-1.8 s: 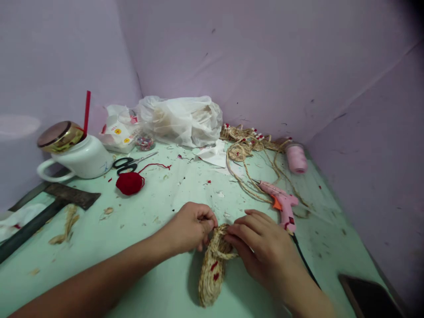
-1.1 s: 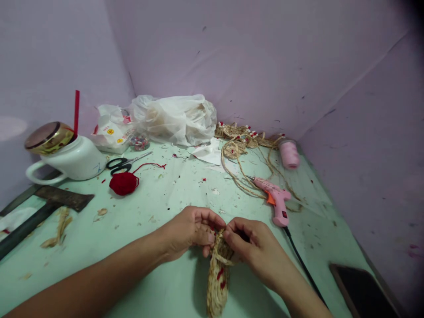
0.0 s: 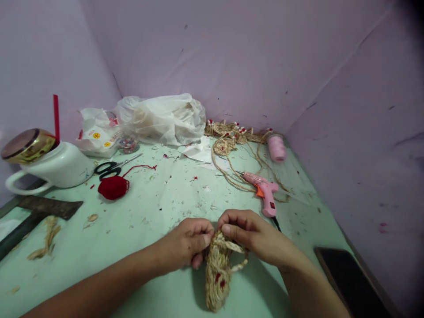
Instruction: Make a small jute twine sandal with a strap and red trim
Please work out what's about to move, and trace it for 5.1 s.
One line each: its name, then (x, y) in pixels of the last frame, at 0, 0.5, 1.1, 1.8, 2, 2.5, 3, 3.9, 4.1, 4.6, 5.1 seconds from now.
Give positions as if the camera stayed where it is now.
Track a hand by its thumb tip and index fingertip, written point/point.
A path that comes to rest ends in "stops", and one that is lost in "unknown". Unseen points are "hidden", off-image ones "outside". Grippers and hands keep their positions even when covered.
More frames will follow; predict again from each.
small jute twine sandal: (218, 272) (220, 288) (208, 287) (204, 286) (203, 281) (206, 275) (201, 237) (202, 233) stops
left hand: (220, 241)/(212, 248) (209, 263)/(202, 263) (213, 246)/(207, 253) (202, 245)/(201, 248) (202, 242)/(198, 245) (208, 242)/(206, 246) (196, 212)/(195, 215) (192, 210)/(195, 205) (200, 215)/(201, 207) (207, 212)/(210, 205) (205, 211)/(207, 207)
right hand: (217, 228)/(219, 237) (213, 246)/(215, 255) (211, 247)/(212, 250) (207, 246)/(209, 246) (207, 242)/(209, 240) (211, 236)/(208, 236) (229, 215)/(233, 230) (213, 215)/(210, 220) (214, 216)/(209, 219) (215, 213)/(213, 213) (217, 219)/(211, 220)

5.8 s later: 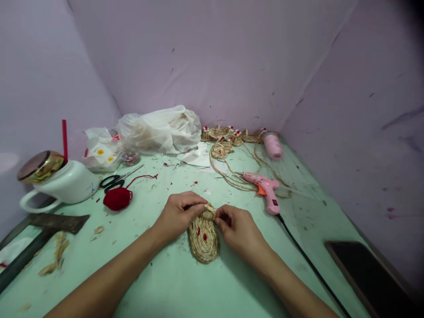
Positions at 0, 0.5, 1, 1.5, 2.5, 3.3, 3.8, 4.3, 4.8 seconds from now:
small jute twine sandal: (203, 234) (204, 232) (203, 232) (206, 232) (207, 238) (210, 246) stops
left hand: (204, 205)/(209, 207) (194, 219)/(193, 196) (193, 221)/(194, 201) (197, 222)/(197, 203) (194, 213)/(199, 213) (202, 224)/(211, 223) (204, 224)/(213, 223) (202, 222)/(209, 224) (203, 228)/(207, 231)
right hand: (217, 219)/(213, 222) (218, 220)/(214, 222) (217, 221)/(213, 219) (212, 217)/(214, 218) (206, 224)/(204, 220) (217, 236)/(216, 240) (214, 232)/(220, 241) (212, 235)/(209, 235) (209, 231)/(211, 230)

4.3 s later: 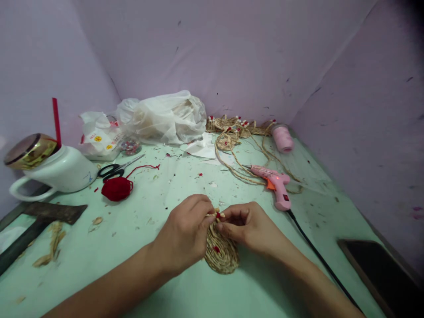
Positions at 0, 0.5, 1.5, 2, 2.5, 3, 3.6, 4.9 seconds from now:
small jute twine sandal: (219, 244) (219, 246) (214, 235) (210, 220) (213, 221) (210, 226) (210, 217) (210, 217)
left hand: (210, 216)/(217, 218) (210, 223)/(215, 226) (207, 201)/(201, 189) (221, 217)/(215, 204) (221, 217)/(219, 207) (223, 221)/(219, 210) (221, 212)/(215, 204) (223, 213)/(213, 202)
right hand: (220, 230)/(217, 230) (217, 226)/(219, 225) (220, 223)/(221, 220) (224, 215)/(220, 209) (230, 222)/(221, 209) (220, 231)/(221, 228) (229, 211)/(225, 208) (223, 205)/(229, 202)

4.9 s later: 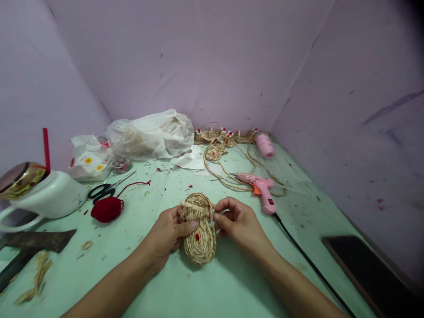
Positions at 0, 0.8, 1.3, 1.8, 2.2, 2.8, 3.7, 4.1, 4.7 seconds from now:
small jute twine sandal: (199, 229) (200, 229) (198, 230) (197, 232) (197, 232) (198, 232) (199, 230) (201, 223) (207, 227)
left hand: (208, 224)/(201, 214) (201, 229)/(204, 215) (185, 224)/(185, 213) (190, 205)/(199, 204) (192, 205)/(197, 206) (185, 224)/(186, 206) (192, 221)/(189, 207) (196, 215)/(187, 201) (191, 207)/(186, 198)
right hand: (211, 216)/(217, 212) (208, 215)/(209, 210) (207, 220)/(215, 216) (208, 216)/(205, 209) (209, 215)/(207, 215) (211, 218)/(209, 215) (207, 218)/(217, 213) (211, 212)/(212, 213) (209, 213)/(211, 212)

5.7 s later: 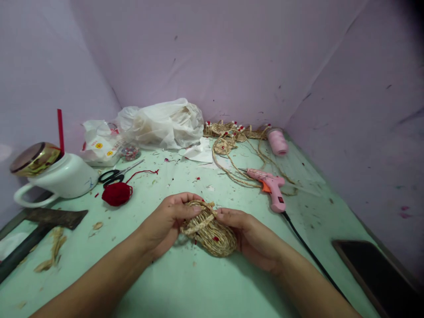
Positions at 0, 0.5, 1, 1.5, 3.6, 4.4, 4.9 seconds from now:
small jute twine sandal: (211, 231) (208, 223) (213, 218) (212, 221) hidden (227, 199) (218, 206)
left hand: (205, 209)/(203, 202) (193, 192)/(202, 190) (197, 192)/(208, 189) (200, 217)/(204, 212) unknown
right hand: (216, 215)/(216, 222) (215, 210)/(195, 225) (220, 208)/(198, 219) (213, 210)/(197, 211) unknown

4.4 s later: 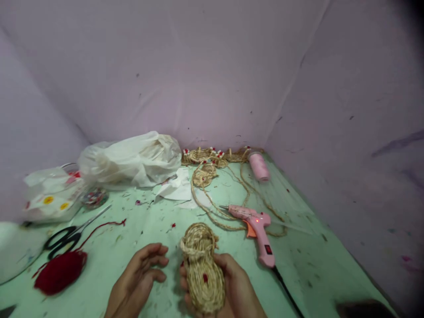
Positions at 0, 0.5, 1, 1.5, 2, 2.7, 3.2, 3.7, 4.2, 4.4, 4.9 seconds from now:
small jute twine sandal: (202, 268) (187, 288) (198, 275) (198, 278) (201, 279) (199, 280) (191, 298) (192, 290) (187, 296) (192, 291) (194, 286)
small red yarn scrap: hidden hidden hidden hidden hidden (172, 264) (189, 304) (167, 281) (167, 266) (167, 270) (161, 254)
left hand: (149, 263)/(156, 251) (152, 268)/(153, 264) (159, 250)/(160, 253) (153, 252)/(157, 255) (174, 279)/(181, 281) (165, 266)/(171, 276) (181, 293)/(191, 272) (165, 267)/(171, 265) (163, 263)/(175, 264) (160, 263)/(170, 250) (162, 255)/(157, 242)
right hand: (204, 255)/(180, 266) (192, 267)/(171, 278) (204, 262)/(181, 268) (205, 262)/(180, 268) (205, 264)/(186, 273) (204, 266)/(183, 270) (196, 269)/(183, 274) (197, 271)/(176, 274) (194, 276)/(172, 281) (197, 273)/(175, 274) (202, 272)/(178, 276)

